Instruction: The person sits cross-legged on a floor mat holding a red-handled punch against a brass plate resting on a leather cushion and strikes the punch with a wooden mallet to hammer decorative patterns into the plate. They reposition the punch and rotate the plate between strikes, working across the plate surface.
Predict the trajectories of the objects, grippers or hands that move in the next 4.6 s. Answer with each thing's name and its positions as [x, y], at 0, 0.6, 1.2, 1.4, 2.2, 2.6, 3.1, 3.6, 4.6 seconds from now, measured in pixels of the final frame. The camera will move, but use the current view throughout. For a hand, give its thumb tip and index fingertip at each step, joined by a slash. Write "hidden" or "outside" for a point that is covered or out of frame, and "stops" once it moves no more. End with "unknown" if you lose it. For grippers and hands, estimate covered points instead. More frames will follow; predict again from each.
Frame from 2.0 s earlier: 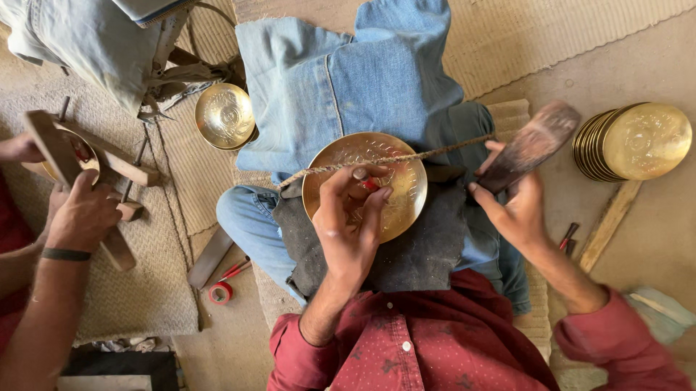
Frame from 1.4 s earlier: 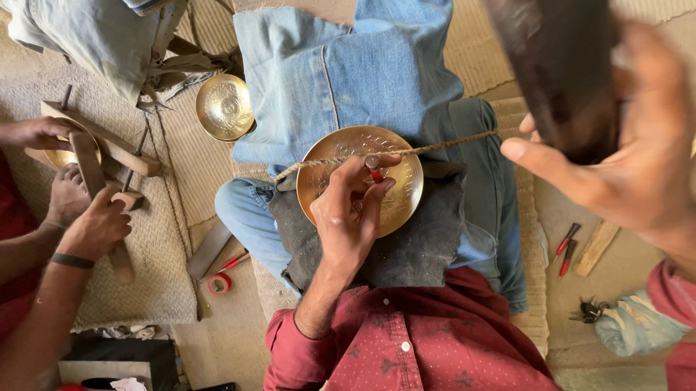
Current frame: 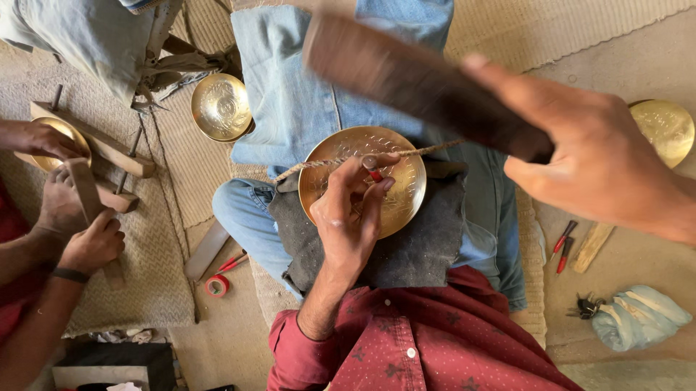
dark wooden mallet: [440, 92] [435, 146] [438, 141] [437, 148] [438, 139] [438, 143] [432, 155] [422, 157] [406, 151]
red-handled punch: [374, 173] [374, 176] [377, 175] [379, 178] [354, 184] [342, 202] [347, 205] [349, 204] [348, 199]
left hand: [384, 183]/[365, 162] [382, 181]/[368, 175] [384, 178]/[371, 163] [385, 178]/[374, 171] [367, 187]/[345, 175] [362, 198]/[327, 194] [364, 205]/[329, 199] [365, 202]/[326, 194] [364, 200]/[331, 189]
right hand: [511, 159]/[464, 68] [496, 162]/[463, 89] [501, 164]/[461, 84] [503, 163]/[458, 88] [513, 157]/[439, 108] [511, 152]/[428, 115] [486, 141]/[381, 135] [471, 144]/[373, 136] [486, 161]/[381, 118]

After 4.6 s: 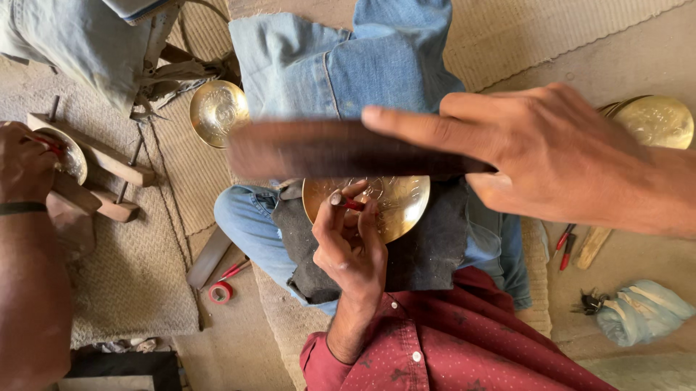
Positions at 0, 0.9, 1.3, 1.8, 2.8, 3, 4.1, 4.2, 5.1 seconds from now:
dark wooden mallet: [408, 154] [430, 159] [427, 165] [439, 162] [448, 159] [437, 159] [432, 143] [431, 137] [494, 134]
red-handled punch: [350, 203] [348, 206] [346, 208] [349, 203] [353, 205] [348, 202] [317, 214] [344, 208] [395, 182]
left hand: [367, 204]/[334, 194] [364, 206]/[330, 199] [363, 207]/[326, 199] [362, 204]/[331, 192] [361, 205]/[330, 190] [359, 207]/[331, 191] [339, 214]/[305, 205] [358, 211]/[334, 197] [402, 200]/[389, 164]
right hand: [488, 163]/[383, 122] [486, 151]/[382, 128] [493, 155]/[377, 136] [494, 161]/[390, 128] [497, 161]/[391, 130] [495, 166]/[391, 129] [503, 147]/[415, 113] [506, 152]/[440, 107] [519, 188]/[504, 112]

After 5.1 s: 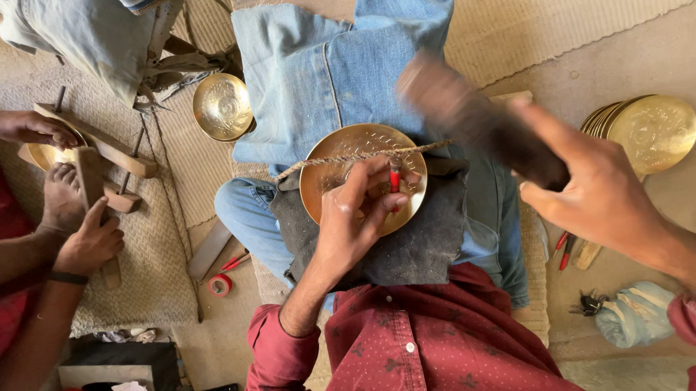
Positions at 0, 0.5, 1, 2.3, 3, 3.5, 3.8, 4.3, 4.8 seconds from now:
dark wooden mallet: [495, 130] [497, 109] [475, 147] [502, 110] [487, 130] [490, 123] [543, 83] [478, 130] [500, 109]
right hand: [519, 186]/[505, 109] [522, 179]/[486, 105] [542, 176]/[491, 117] [522, 172]/[505, 88] [538, 167]/[496, 104] [534, 174]/[507, 92] [548, 152]/[570, 48] [535, 171]/[488, 102] [533, 169]/[497, 86]

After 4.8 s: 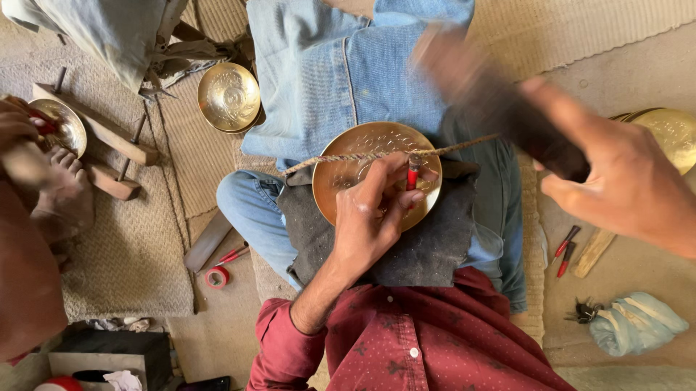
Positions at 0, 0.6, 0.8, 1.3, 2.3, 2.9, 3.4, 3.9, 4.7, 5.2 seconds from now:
dark wooden mallet: [511, 114] [496, 129] [588, 136] [581, 179] [517, 109] [526, 127] [666, 198] outside [577, 140] [602, 128]
red-handled punch: [412, 175] [378, 188] [378, 340] [341, 266] [295, 173] [384, 180] [445, 166] [454, 172] stops
left hand: [417, 193]/[404, 157] [395, 195]/[377, 172] [386, 353]/[371, 307] outside/[479, 379] [299, 182]/[286, 157] [396, 196]/[377, 159] [445, 191]/[446, 149] [454, 191]/[459, 151] [450, 189]/[458, 146] [449, 193]/[454, 157]
right hand: [541, 177]/[511, 91] [531, 184]/[527, 109] [504, 190]/[545, 155] [509, 188]/[583, 148] [477, 176]/[508, 144] [505, 217]/[538, 122] [591, 239]/[664, 178] [649, 210]/[667, 196] [619, 187]/[637, 111] [631, 188]/[625, 118]

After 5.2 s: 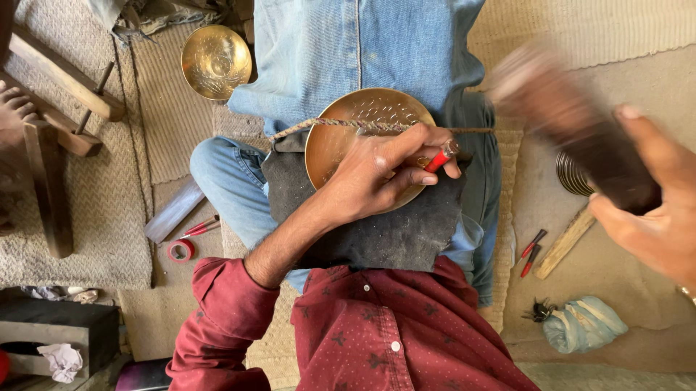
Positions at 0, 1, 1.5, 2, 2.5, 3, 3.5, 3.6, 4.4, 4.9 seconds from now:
dark wooden mallet: [582, 136] [630, 114] [592, 137] [566, 145] [662, 146] [553, 110] [473, 104] [444, 119] [459, 141] [427, 132]
red-handled punch: [440, 159] [443, 162] [441, 158] [443, 159] [441, 156] [340, 168] [341, 182] [337, 185] [345, 188] [344, 183]
left hand: [435, 181]/[445, 145] [436, 180]/[452, 144] [437, 179]/[452, 140] [439, 180]/[455, 141] [438, 178]/[448, 140] [360, 178]/[335, 153] [360, 188]/[325, 170] [359, 192]/[325, 176] [361, 191]/[326, 172] [361, 192]/[329, 171]
right hand: [599, 196]/[604, 127] [613, 177]/[619, 168] [585, 183]/[614, 155] [590, 199]/[597, 130] [583, 194]/[603, 121] [530, 200]/[590, 104] [481, 179]/[504, 87] [474, 173]/[478, 87] [492, 153]/[396, 106] [498, 155]/[399, 106]

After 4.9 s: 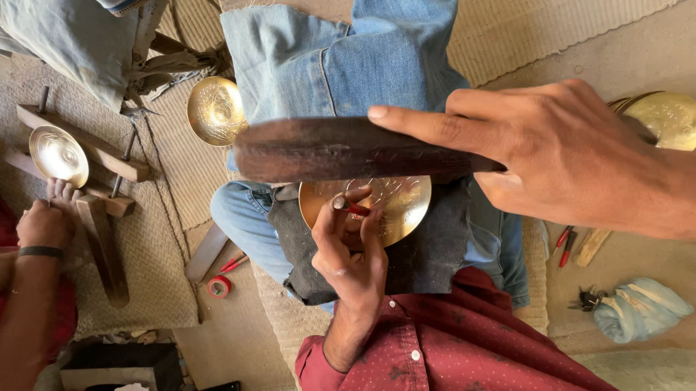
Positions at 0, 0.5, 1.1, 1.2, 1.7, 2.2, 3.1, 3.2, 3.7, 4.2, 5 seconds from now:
dark wooden mallet: [424, 150] [455, 151] [452, 146] [404, 138] [448, 139] [455, 146] [398, 135] [453, 144] [397, 134] [446, 121] [437, 90]
red-handled punch: [353, 207] [359, 209] [356, 210] [354, 209] [356, 206] [356, 207] [354, 203] [357, 208] [349, 205] [272, 230] [307, 148]
left hand: [372, 212]/[337, 200] [370, 209]/[337, 198] [370, 210]/[336, 196] [373, 210]/[337, 199] [368, 209]/[335, 192] [363, 210]/[332, 194] [367, 208]/[337, 194] [365, 206]/[335, 193] [365, 207]/[333, 197] [291, 221]/[244, 224] [310, 162]/[300, 134]
right hand: [503, 159]/[390, 132] [495, 157]/[380, 131] [496, 157]/[385, 130] [493, 159]/[395, 104] [498, 127]/[391, 123] [495, 154]/[392, 127] [495, 162]/[390, 120] [493, 154]/[389, 131] [479, 152]/[388, 105] [483, 162]/[486, 107] [442, 156]/[460, 130]

